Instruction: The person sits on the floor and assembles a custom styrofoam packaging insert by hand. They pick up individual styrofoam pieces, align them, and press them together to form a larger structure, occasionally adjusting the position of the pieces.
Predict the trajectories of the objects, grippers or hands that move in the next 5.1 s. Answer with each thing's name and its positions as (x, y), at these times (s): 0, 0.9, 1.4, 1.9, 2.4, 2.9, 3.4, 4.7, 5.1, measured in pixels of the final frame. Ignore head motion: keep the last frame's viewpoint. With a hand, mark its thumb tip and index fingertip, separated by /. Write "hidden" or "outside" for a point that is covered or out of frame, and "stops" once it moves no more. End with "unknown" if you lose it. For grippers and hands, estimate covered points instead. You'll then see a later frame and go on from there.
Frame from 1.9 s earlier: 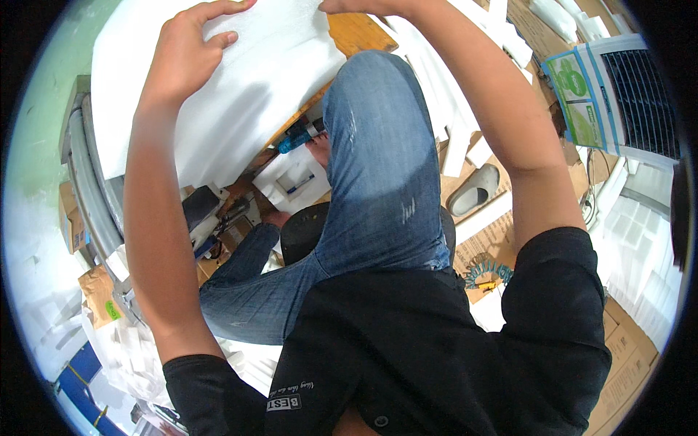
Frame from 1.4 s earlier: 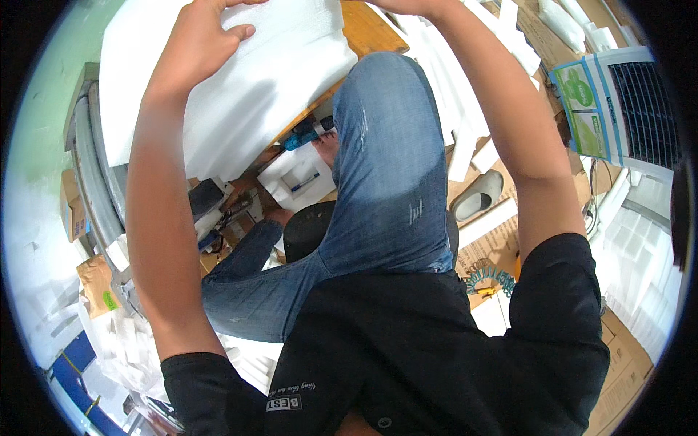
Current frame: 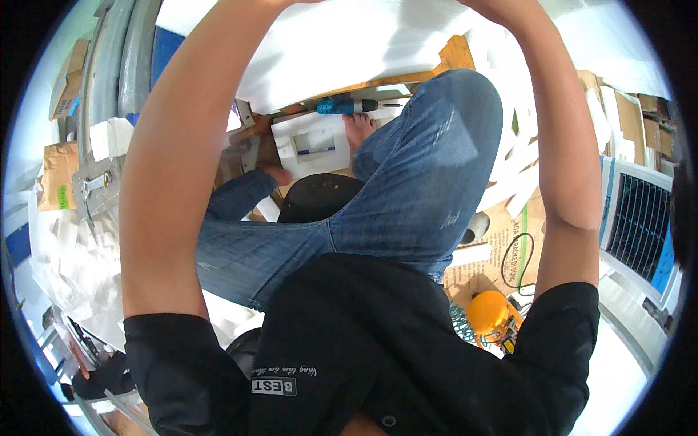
white foam packaging insert with compartments: (365, 13) outside outside outside outside outside outside outside outside
left hand: outside outside outside/(150, 8) outside outside (156, 29)/(188, 5) (162, 3)/(189, 24) (201, 0)/(170, 11) (187, 3)/(167, 16)

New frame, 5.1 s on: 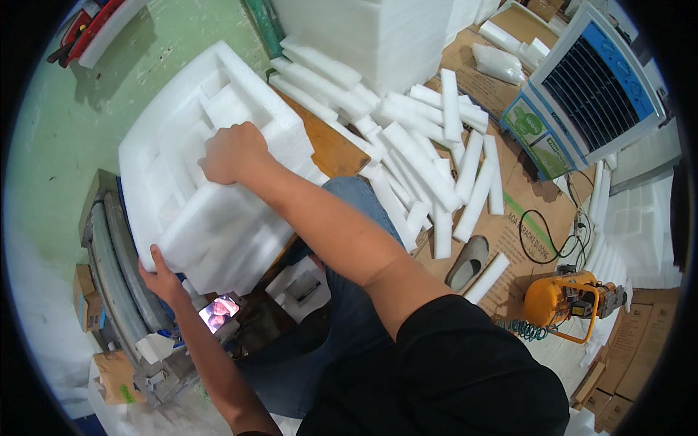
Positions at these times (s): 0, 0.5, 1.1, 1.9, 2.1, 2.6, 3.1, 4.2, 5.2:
white foam packaging insert with compartments: (207, 153) (205, 153) (208, 152) (203, 155) (195, 165) (209, 148) (210, 152) (203, 154) (210, 155)
left hand: (151, 245)/(144, 252) (163, 239)/(148, 249) (168, 218)/(149, 234) (167, 212)/(148, 232) (167, 228)/(150, 240) (158, 243)/(148, 254) (155, 246)/(147, 251) (170, 231)/(155, 243) (169, 221)/(150, 235)
right hand: (207, 161)/(223, 158) (215, 154)/(231, 140) (223, 134)/(238, 115) (181, 183)/(189, 160) (171, 199)/(170, 168) (310, 73)/(283, 84) (288, 79)/(272, 91) (279, 110)/(306, 96) (271, 109)/(305, 85)

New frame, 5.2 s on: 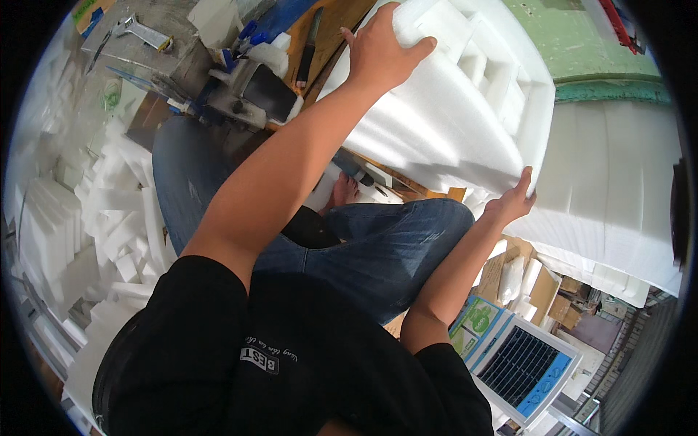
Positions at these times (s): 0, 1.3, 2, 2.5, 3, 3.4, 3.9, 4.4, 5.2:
left hand: (433, 49)/(394, 7) (176, 147)/(160, 135) (182, 140)/(166, 130) stops
right hand: (528, 167)/(532, 180) (273, 139)/(280, 135) (273, 136)/(289, 110) (278, 134)/(288, 132) (283, 130)/(299, 113) (285, 132)/(304, 111) (281, 134)/(306, 107) (275, 135)/(295, 100) (275, 132)/(295, 92)

